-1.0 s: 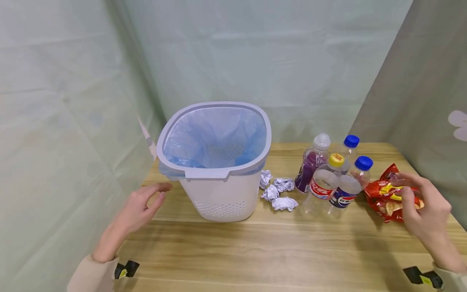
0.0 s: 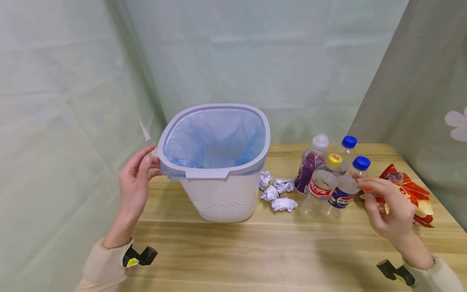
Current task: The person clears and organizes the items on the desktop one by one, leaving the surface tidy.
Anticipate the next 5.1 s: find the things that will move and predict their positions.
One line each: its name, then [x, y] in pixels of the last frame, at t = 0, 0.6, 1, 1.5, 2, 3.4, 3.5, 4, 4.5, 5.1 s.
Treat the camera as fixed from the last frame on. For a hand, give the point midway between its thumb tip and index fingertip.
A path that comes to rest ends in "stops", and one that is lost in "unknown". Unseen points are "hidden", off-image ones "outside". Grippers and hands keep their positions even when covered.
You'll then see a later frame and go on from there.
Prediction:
crumpled white paper ball: [284, 205] [284, 205] [284, 205] [278, 205] [279, 208] [280, 194] [280, 193] [283, 187] [286, 176] [288, 163]
left hand: [144, 151] [150, 145] stops
right hand: [360, 189] [308, 202] [286, 209] [276, 211] [271, 209] [270, 194] [270, 193] [272, 187] [275, 174] [279, 160]

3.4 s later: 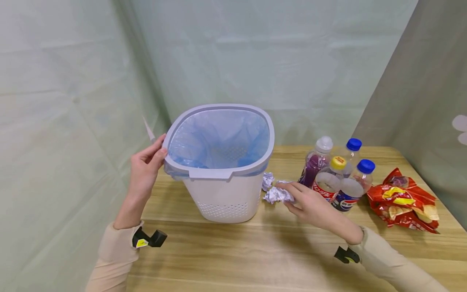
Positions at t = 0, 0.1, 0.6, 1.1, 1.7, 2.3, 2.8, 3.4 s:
crumpled white paper ball: [283, 195] [283, 194] [287, 188] [290, 178] [291, 164] [292, 145] [286, 134] [275, 112]
right hand: [273, 196] [273, 195] [274, 188] [278, 176] [283, 161] [288, 140] [281, 129] [270, 106]

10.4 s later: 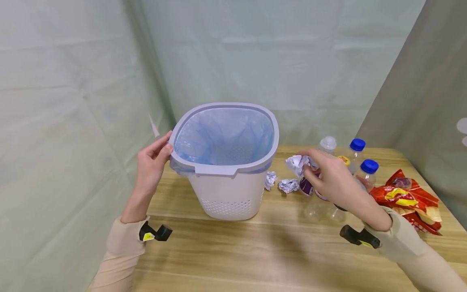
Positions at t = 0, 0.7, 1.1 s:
crumpled white paper ball: [299, 164] [298, 150] [294, 141]
right hand: [294, 161] [293, 148] [288, 137]

